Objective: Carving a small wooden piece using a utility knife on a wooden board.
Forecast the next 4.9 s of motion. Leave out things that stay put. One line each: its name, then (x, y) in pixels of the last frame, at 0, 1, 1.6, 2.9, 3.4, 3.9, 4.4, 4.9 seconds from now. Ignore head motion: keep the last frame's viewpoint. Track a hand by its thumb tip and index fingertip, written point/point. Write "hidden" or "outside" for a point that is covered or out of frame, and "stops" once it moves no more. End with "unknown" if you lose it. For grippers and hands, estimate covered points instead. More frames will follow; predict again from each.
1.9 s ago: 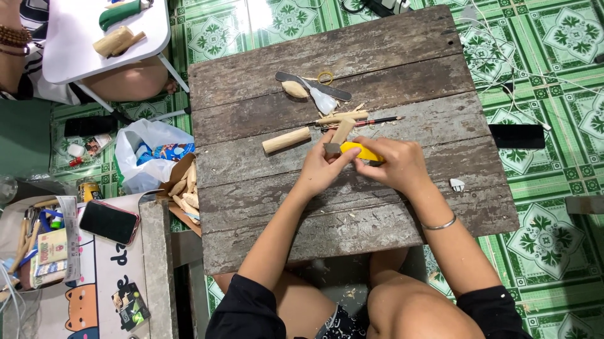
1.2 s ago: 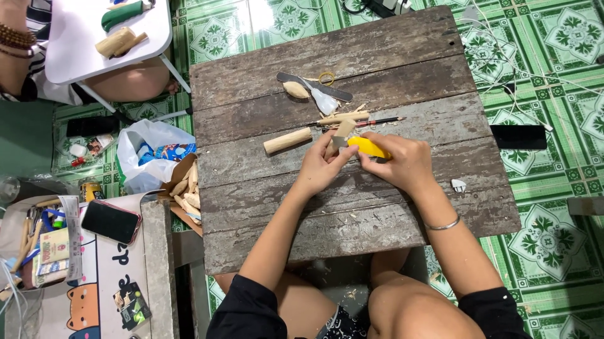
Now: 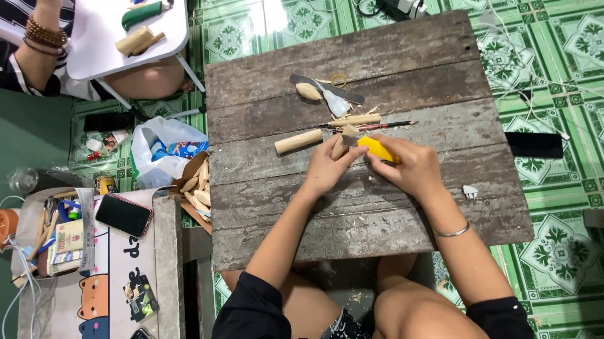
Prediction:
yellow utility knife: (375, 148) (381, 144) (373, 146) (372, 146) (374, 147) (371, 156) (388, 138) (372, 156)
left hand: (370, 144)/(351, 154) (373, 150)/(363, 136) (365, 142)/(353, 154) (367, 144)/(353, 150) (362, 141)/(348, 153) (365, 156)/(358, 139) (365, 151)/(349, 149) (374, 155)/(364, 148)
right hand: (370, 156)/(374, 141) (374, 154)/(381, 139) (368, 154)/(373, 139) (367, 155)/(372, 140) (365, 154)/(371, 140) (363, 165)/(368, 149) (380, 146)/(388, 132) (367, 163)/(374, 146)

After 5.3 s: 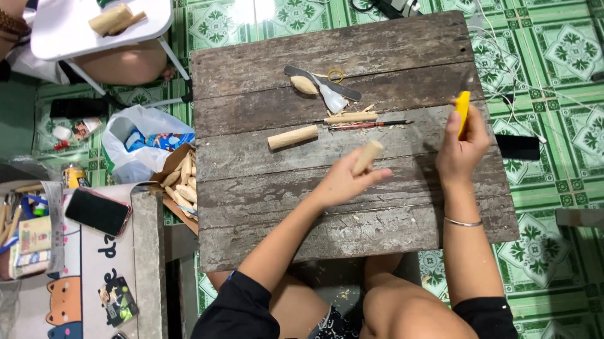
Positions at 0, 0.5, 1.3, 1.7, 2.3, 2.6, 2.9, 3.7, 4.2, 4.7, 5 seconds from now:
yellow utility knife: (462, 108) (375, 148) (375, 155) (376, 154) (377, 156) (373, 154) stops
small wooden piece being carved: (366, 158) (352, 136) (358, 142) (359, 142) (359, 143) (354, 145) (351, 148) (353, 143) (358, 145) stops
left hand: (385, 173)/(377, 167) (356, 155)/(353, 128) (381, 162)/(366, 159) (381, 159)/(361, 162) (393, 153)/(375, 154) (389, 152)/(372, 158) (377, 154)/(364, 155) (374, 159)/(365, 149) (381, 158)/(368, 155) (385, 160)/(365, 160) (385, 156)/(368, 158)
right hand: (457, 114)/(453, 103) (388, 139)/(392, 156) (394, 138)/(400, 163) (399, 137)/(403, 163) (400, 139)/(400, 163) (394, 140)/(392, 162) (391, 141)/(383, 162) (391, 138)/(398, 169) (397, 137)/(402, 166) (398, 138)/(401, 167) (394, 138)/(397, 165)

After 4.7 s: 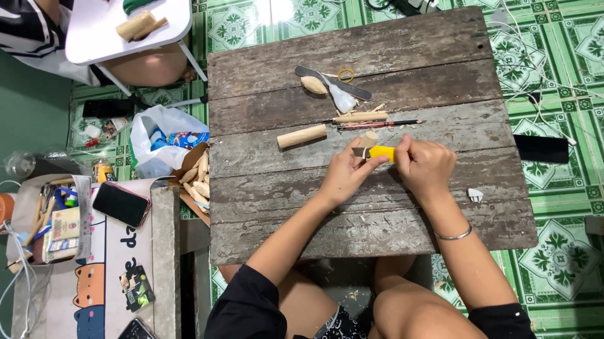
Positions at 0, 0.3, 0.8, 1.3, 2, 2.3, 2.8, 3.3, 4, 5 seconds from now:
yellow utility knife: (383, 153) (382, 152) (373, 144) (371, 143) (375, 147) (375, 147) (373, 145) (374, 150) (374, 147) (380, 149)
small wooden piece being carved: (365, 146) (363, 145) (346, 135) (343, 139) (349, 137) stops
left hand: (390, 160)/(370, 160) (391, 156)/(374, 158) (362, 146)/(355, 144) (367, 139)/(359, 134) (375, 148)/(360, 147) (374, 148)/(359, 148) (374, 140)/(356, 148) (377, 147)/(361, 139) (382, 143)/(360, 141) (386, 147)/(367, 146)
right hand: (407, 138)/(410, 168) (403, 138)/(406, 166) (377, 152)/(374, 132) (370, 155)/(369, 130) (372, 155)/(373, 136) (372, 155)/(373, 137) (368, 155)/(370, 135) (369, 157)/(371, 139) (370, 156)/(372, 137) (376, 158)/(378, 141)

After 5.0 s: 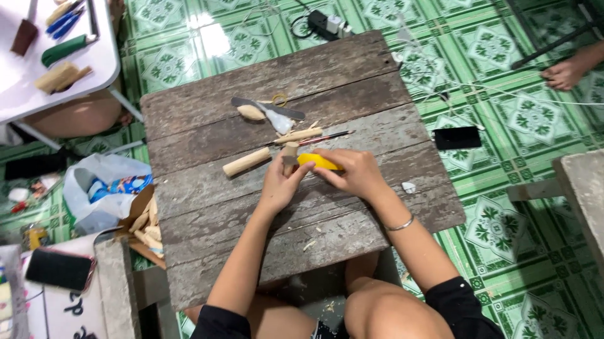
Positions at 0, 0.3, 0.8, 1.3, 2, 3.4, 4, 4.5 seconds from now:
left hand: (322, 159)/(307, 161) (311, 156)/(299, 165) (315, 163)/(301, 158) (315, 162)/(303, 160) (314, 161)/(304, 160) (314, 161)/(301, 157) (312, 160)/(298, 161) (308, 158)/(292, 167)

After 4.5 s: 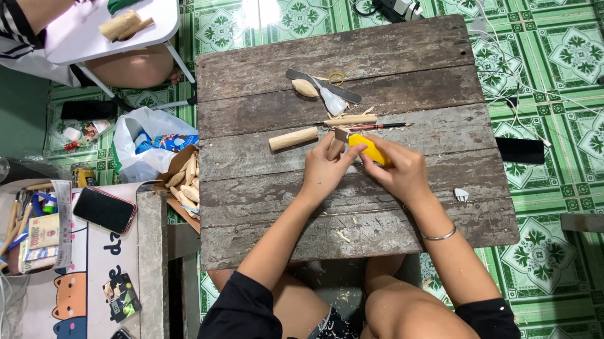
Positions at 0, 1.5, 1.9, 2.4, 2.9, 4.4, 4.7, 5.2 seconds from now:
left hand: (363, 145)/(343, 152) (366, 148)/(350, 141) (366, 145)/(346, 148) (367, 141)/(347, 152) (372, 144)/(353, 147) stops

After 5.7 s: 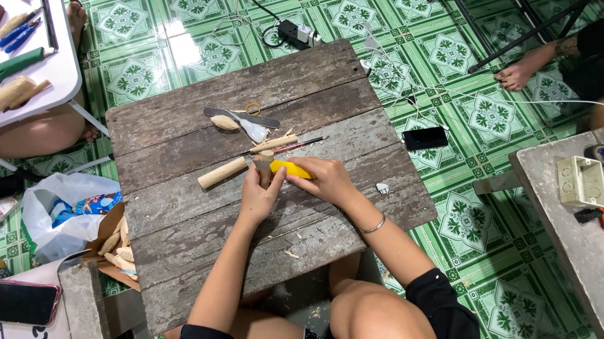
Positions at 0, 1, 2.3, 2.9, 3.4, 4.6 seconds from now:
left hand: (282, 168)/(275, 170) (286, 166)/(277, 164) (284, 165)/(269, 169) (282, 168)/(268, 174) (282, 167)/(263, 165) (281, 166)/(262, 155)

